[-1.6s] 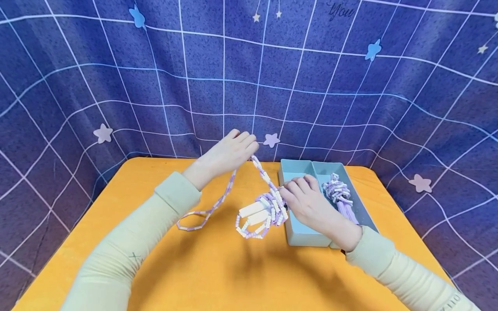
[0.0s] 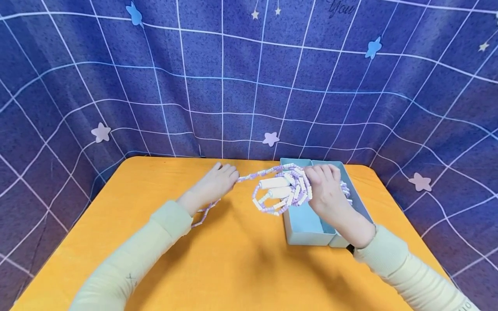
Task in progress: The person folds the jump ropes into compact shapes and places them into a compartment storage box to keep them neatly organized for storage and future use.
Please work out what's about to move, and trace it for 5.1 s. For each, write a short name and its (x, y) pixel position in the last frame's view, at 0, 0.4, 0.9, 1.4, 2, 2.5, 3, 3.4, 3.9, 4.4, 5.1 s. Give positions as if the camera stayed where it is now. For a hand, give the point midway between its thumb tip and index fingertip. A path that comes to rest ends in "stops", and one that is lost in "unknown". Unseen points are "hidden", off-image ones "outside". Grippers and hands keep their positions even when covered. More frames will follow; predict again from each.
purple and white beaded jump rope: (292, 186) (293, 175) (294, 161) (292, 156) (287, 166) (281, 182) (271, 197) (270, 201) (273, 203) (275, 204) (282, 206)
left hand: (230, 179) (235, 192) (245, 210) (258, 220) (262, 210) (262, 178) (256, 159) (252, 153) (246, 152) (237, 145) (227, 152)
right hand: (300, 176) (301, 167) (305, 156) (306, 152) (301, 161) (289, 173) (282, 184) (279, 186) (281, 187) (283, 189) (288, 189)

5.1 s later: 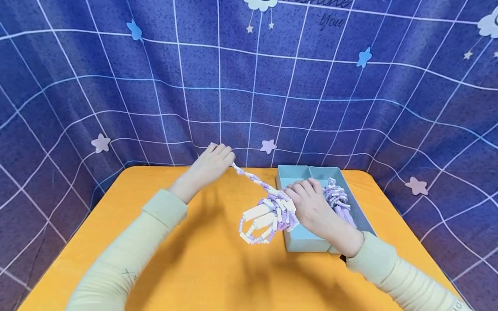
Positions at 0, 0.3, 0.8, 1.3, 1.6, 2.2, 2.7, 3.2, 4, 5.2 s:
purple and white beaded jump rope: (279, 212) (282, 206) (283, 186) (285, 172) (285, 167) (282, 178) (275, 192) (267, 208) (269, 212) (280, 214)
left hand: (225, 159) (227, 169) (232, 187) (240, 208) (248, 219) (256, 218) (254, 187) (251, 172) (243, 162) (233, 166)
right hand: (284, 194) (283, 191) (292, 174) (295, 164) (298, 162) (295, 171) (285, 182) (275, 194) (276, 198) (282, 198)

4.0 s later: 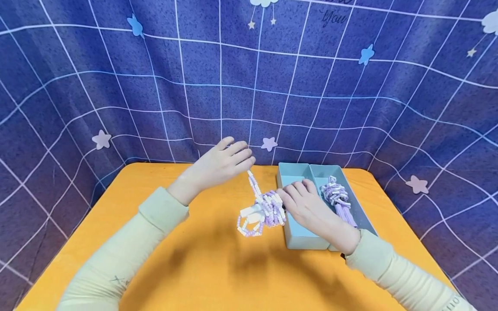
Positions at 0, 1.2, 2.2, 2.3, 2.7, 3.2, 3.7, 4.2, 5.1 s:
purple and white beaded jump rope: (270, 210) (281, 211) (282, 175) stops
left hand: (244, 159) (234, 163) (252, 212) (255, 215) (263, 209) (262, 197) (262, 187) (256, 181) (251, 180)
right hand: (277, 196) (283, 195) (285, 177) (286, 178) (293, 180) stops

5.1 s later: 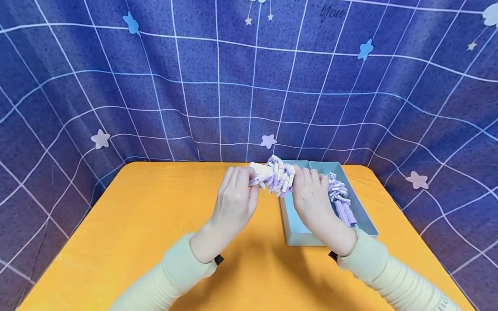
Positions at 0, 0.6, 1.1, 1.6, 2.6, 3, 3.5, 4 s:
purple and white beaded jump rope: (279, 176) (283, 173) (280, 181) (281, 184) (278, 191) (280, 183) (296, 171) (301, 179)
left hand: (249, 178) (255, 177) (257, 185) (250, 185) (234, 177) (235, 170) (219, 177) (209, 189)
right hand: (291, 174) (296, 174) (293, 178) (292, 180) (285, 191) (289, 189) (302, 183) (302, 192)

